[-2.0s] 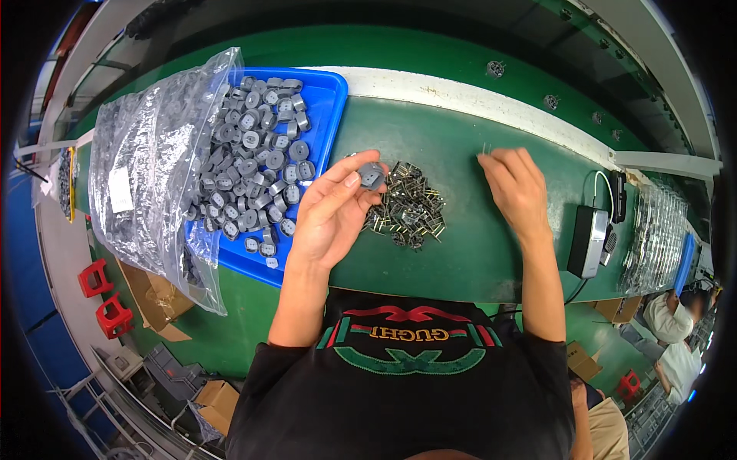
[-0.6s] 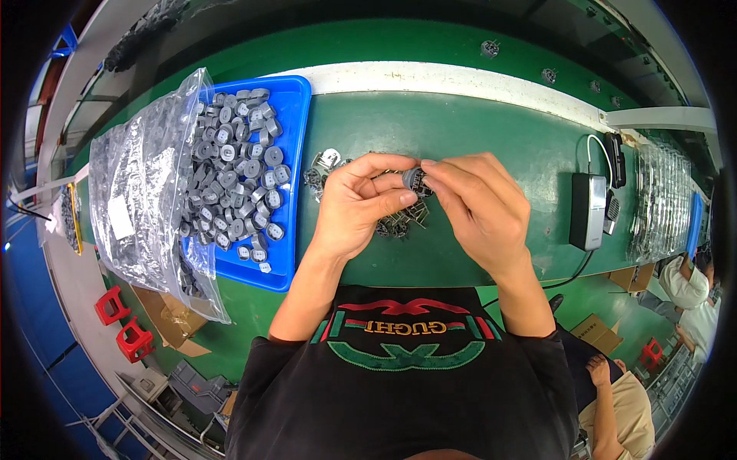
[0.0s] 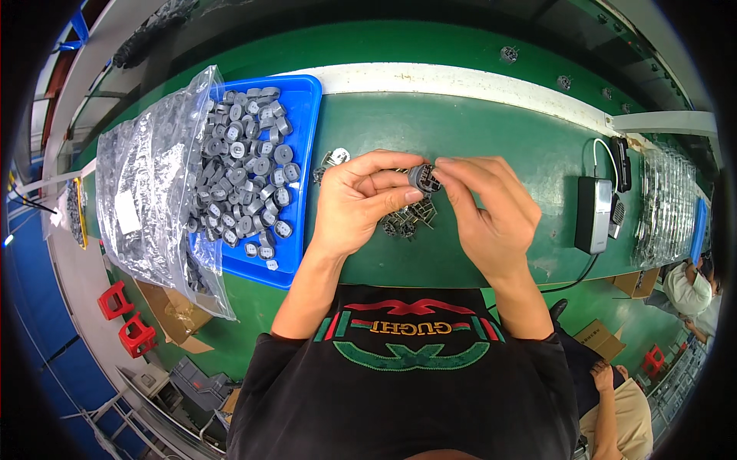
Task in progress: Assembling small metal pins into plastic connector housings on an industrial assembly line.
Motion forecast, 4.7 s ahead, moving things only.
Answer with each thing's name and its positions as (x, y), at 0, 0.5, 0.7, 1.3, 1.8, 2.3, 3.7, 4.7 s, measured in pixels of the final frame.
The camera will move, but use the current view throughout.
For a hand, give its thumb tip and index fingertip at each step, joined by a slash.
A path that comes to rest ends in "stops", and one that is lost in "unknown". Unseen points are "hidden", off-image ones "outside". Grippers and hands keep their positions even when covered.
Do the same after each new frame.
gray connector housing: (420, 177) (422, 174) (411, 160) (389, 37) stops
gray connector housing: hidden hidden hidden hidden hidden (333, 172) (492, 53) (493, 45)
gray connector housing: hidden hidden hidden hidden hidden (315, 146) (362, 199) (370, 157)
metal pin insert: (430, 178) (436, 178) (420, 122) (386, 34) (386, 34) (386, 34) hidden hidden
metal pin insert: hidden hidden hidden (464, 204) (467, 189) (452, 176) (489, 53) (440, 32)
left hand: (413, 195)/(414, 160) (414, 191)/(414, 155) (405, 165)/(405, 140) (346, 31)/(339, 30) (287, 186)/(291, 154) (324, 181)/(315, 149) (407, 190)/(393, 157) (354, 161)/(374, 138)
right hand: (442, 176)/(446, 162) (437, 172)/(440, 155) (430, 173)/(427, 157) (447, 205)/(441, 189) (473, 187)/(466, 172) (455, 176)/(454, 158) (493, 50)/(497, 45) (448, 145)/(433, 128)

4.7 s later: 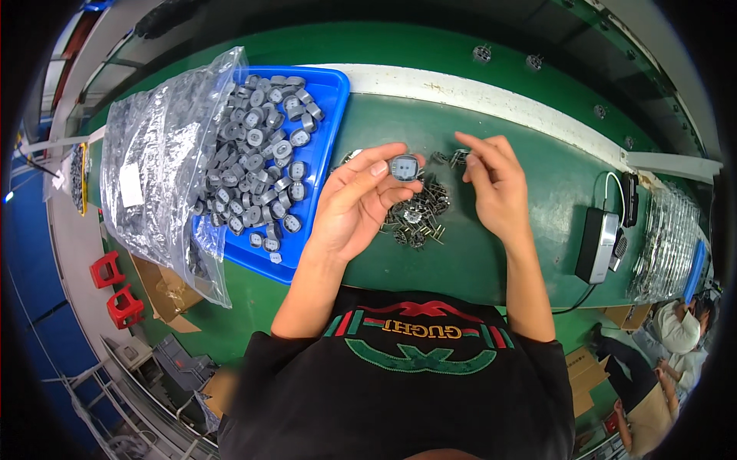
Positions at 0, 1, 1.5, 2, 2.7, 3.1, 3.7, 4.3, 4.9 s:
gray connector housing: (403, 168) (393, 149) (430, 157) (416, 161) (493, 73) stops
gray connector housing: hidden hidden hidden hidden (296, 136) (286, 133) (422, 181) (426, 168) (545, 92)
gray connector housing: hidden hidden hidden hidden hidden (271, 148) (391, 189) (397, 180) (344, 158)
metal pin insert: (458, 158) (439, 120) (436, 157) (422, 162) (493, 73) (493, 73) (493, 73) (493, 73) hidden
metal pin insert: hidden hidden hidden hidden hidden (479, 187) (434, 180) (434, 166) (484, 71)
left hand: (376, 165)/(399, 145) (373, 157)/(393, 136) (413, 171)/(425, 147) (406, 172)/(406, 147) (290, 153)/(282, 130) (289, 151)/(274, 132) (413, 195)/(420, 166) (409, 186)/(419, 161) (340, 166)/(345, 141)
right hand: (469, 161)/(457, 142) (447, 129)/(438, 118) (440, 173)/(443, 160) (431, 161)/(432, 147) (454, 183)/(453, 167) (485, 191)/(474, 174) (440, 185)/(444, 172) (436, 160)/(434, 148) (470, 143)/(471, 132)

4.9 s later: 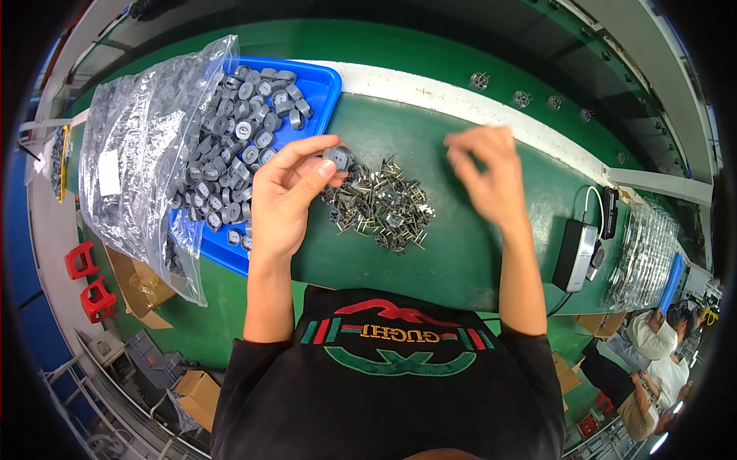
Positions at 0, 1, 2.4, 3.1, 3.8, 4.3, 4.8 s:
gray connector housing: (337, 158) (439, 192) (491, 90) stops
gray connector housing: hidden hidden hidden (322, 156) (409, 180) (422, 196) (414, 184)
metal pin insert: hidden (464, 219) (491, 90) stops
metal pin insert: hidden hidden hidden (428, 198) (443, 181) (433, 201) (421, 187)
left hand: (327, 165)/(333, 140) (403, 187)/(420, 170) (295, 126)/(290, 112) (311, 166)/(327, 130) (381, 188)/(404, 153) (412, 211)/(422, 173) (407, 200)/(414, 161)
right hand: (458, 151)/(460, 140) (456, 227)/(462, 215) (425, 165)/(410, 149) (439, 205)/(441, 195) (430, 210)/(445, 174) (447, 204)/(451, 192) (430, 185)/(438, 165)

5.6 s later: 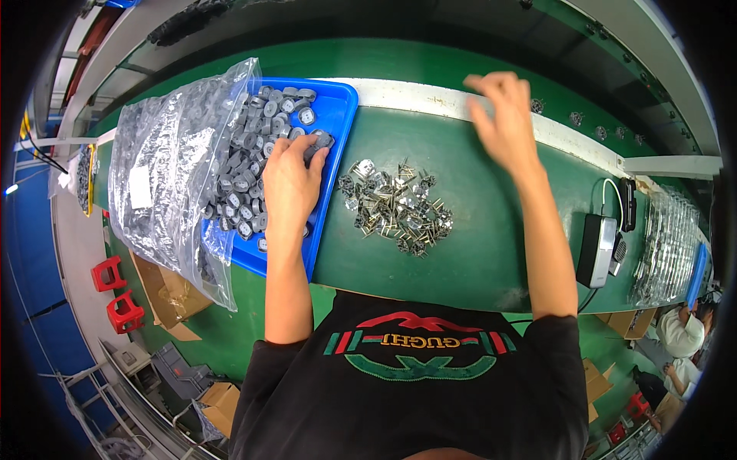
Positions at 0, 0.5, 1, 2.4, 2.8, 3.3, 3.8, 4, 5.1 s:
gray connector housing: (532, 140) (591, 115) stops
gray connector housing: (321, 140) (355, 147) (429, 174) (562, 95) stops
gray connector housing: hidden hidden (408, 175) (378, 157) (406, 159) (444, 181) (450, 189) (442, 181) (514, 82)
metal pin insert: (478, 128) (502, 91) (502, 91) hidden hidden hidden hidden hidden hidden
metal pin insert: hidden (470, 176) (464, 177) (502, 92) (502, 92) (502, 92) (502, 92) (502, 92) hidden
metal pin insert: hidden hidden hidden hidden (475, 183) (489, 184) (457, 189) (449, 181) (511, 77)
left hand: (322, 152)/(310, 138) (344, 157)/(346, 134) (420, 190)/(421, 156) (368, 160)/(385, 141) (392, 175)/(399, 146) (430, 198)/(436, 166) (444, 210)/(446, 176) (440, 202)/(441, 169) (300, 161)/(298, 146)
right hand: (469, 107)/(470, 89) (482, 197)/(482, 187) (470, 184)/(473, 171) (470, 121)/(478, 115) (476, 201)/(478, 193) (491, 190)/(497, 182) (458, 194)/(467, 185) (452, 182)/(458, 169) (556, 86)/(570, 90)

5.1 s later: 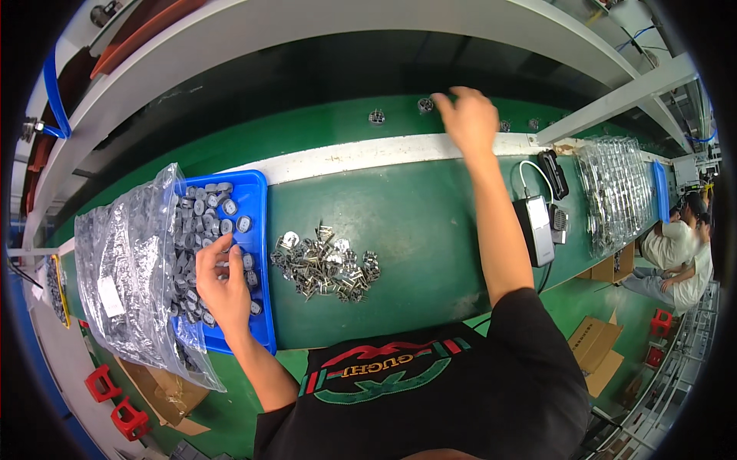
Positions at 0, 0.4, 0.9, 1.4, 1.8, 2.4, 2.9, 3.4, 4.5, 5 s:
gray connector housing: hidden hidden hidden (237, 267) (226, 271) (309, 251) (347, 238) (361, 252) (393, 110) (387, 130)
gray connector housing: hidden hidden hidden hidden hidden hidden (339, 267) (333, 262) (267, 254) (289, 254)
metal pin insert: hidden hidden hidden hidden (366, 237) (349, 241) (363, 252) (368, 250) hidden (371, 126)
metal pin insert: hidden hidden hidden hidden (358, 213) (358, 213) (358, 213) (358, 213) (358, 213) (353, 237)
left hand: (234, 250)/(229, 237) (249, 257)/(235, 233) (254, 278)/(244, 255) (249, 270)/(240, 250) (248, 272)/(238, 251) (334, 261)/(325, 224) (358, 253)/(359, 218) (368, 269)/(370, 232) (272, 250)/(283, 223) (311, 262)/(307, 228)
right hand: (444, 99)/(460, 95) (462, 109)/(483, 116) (513, 113)/(528, 115) (337, 225)/(322, 219) (382, 228)/(367, 219) (370, 251)/(362, 234) (381, 260)/(378, 247) (388, 247)/(389, 237) (391, 115)/(395, 99) (363, 242)/(355, 224)

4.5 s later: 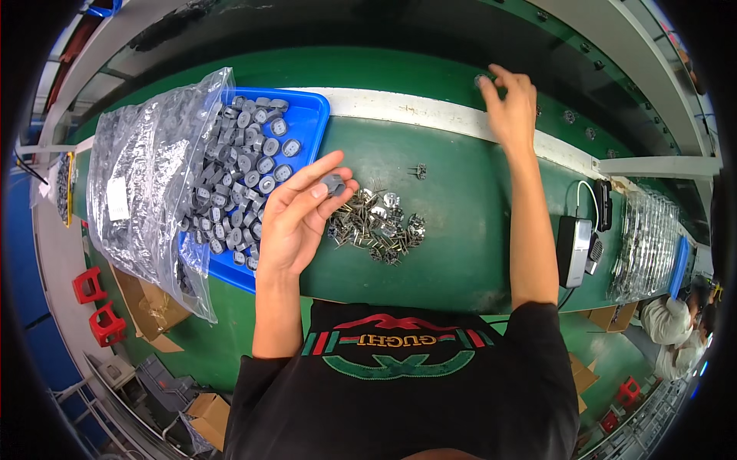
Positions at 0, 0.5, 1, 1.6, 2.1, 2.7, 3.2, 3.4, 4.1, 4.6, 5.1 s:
gray connector housing: (481, 82) (510, 97) stops
gray connector housing: (332, 185) (374, 192) (388, 203) (405, 166) (466, 94) stops
gray connector housing: hidden (290, 148) (290, 148) (290, 148) (293, 150) (336, 171) (380, 193) (381, 196) (459, 78) (461, 85) (461, 85)
pair of gray connector housings: hidden hidden hidden hidden hidden hidden hidden hidden hidden (271, 173) (332, 186)
metal pin insert: (419, 171) (421, 195) (401, 206) (408, 167) (432, 137) (465, 94) (465, 94) (465, 94) hidden hidden hidden
metal pin insert: hidden hidden hidden hidden hidden (422, 182) (389, 190) (383, 194) (437, 118) (461, 85) (461, 85)
left hand: (320, 184)/(338, 158) (364, 209)/(370, 171) (394, 229)/(391, 190) (376, 187)/(376, 156) (296, 156)/(283, 139) (340, 184)/(335, 155) (386, 212)/(389, 176) (392, 219)/(395, 180) (273, 189)/(262, 167) (275, 186)/(270, 166) (327, 198)/(330, 166)
right hand: (476, 86)/(484, 73) (424, 204)/(425, 182) (408, 205)/(413, 195) (415, 165)/(419, 154) (450, 97)/(452, 89) (435, 193)/(435, 183) (411, 193)/(414, 182) (403, 196)/(407, 187) (461, 73)/(468, 72) (397, 191)/(390, 178) (438, 192)/(426, 177)

